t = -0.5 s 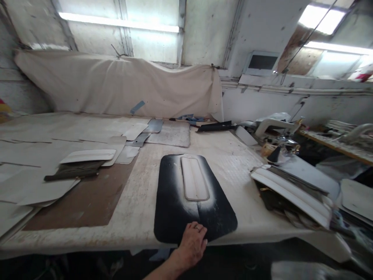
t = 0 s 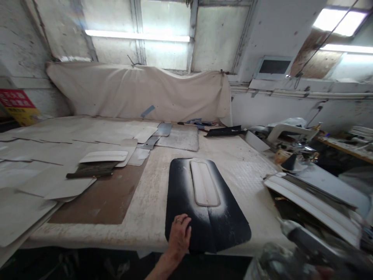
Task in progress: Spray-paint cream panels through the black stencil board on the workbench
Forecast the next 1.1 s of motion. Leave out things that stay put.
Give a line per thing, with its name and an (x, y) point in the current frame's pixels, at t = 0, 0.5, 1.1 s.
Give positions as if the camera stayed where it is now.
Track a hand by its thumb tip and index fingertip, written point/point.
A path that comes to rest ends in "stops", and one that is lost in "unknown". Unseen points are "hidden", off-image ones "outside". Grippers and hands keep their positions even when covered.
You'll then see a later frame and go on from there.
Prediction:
left hand: (187, 227)/(191, 220) (153, 212)/(154, 205) (152, 212)/(153, 205)

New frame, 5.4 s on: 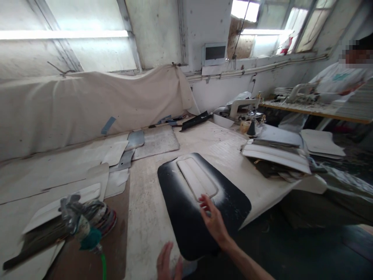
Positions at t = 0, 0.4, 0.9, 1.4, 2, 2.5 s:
black stencil sheet: (180, 214) (194, 213) (193, 207) (178, 183) (166, 161) (154, 171)
cream panel with olive fabric: (196, 177) (196, 177) (196, 177) (196, 177) (185, 166) hidden
left hand: (176, 256)/(172, 244) (230, 242)/(221, 224) (224, 244)/(218, 221) (165, 176)/(166, 178) (158, 155)/(160, 157) (124, 166)/(126, 167)
right hand: (202, 207)/(201, 195) (240, 207)/(235, 197) (240, 210)/(234, 199) (237, 209)/(231, 200) (179, 168)/(179, 163) unknown

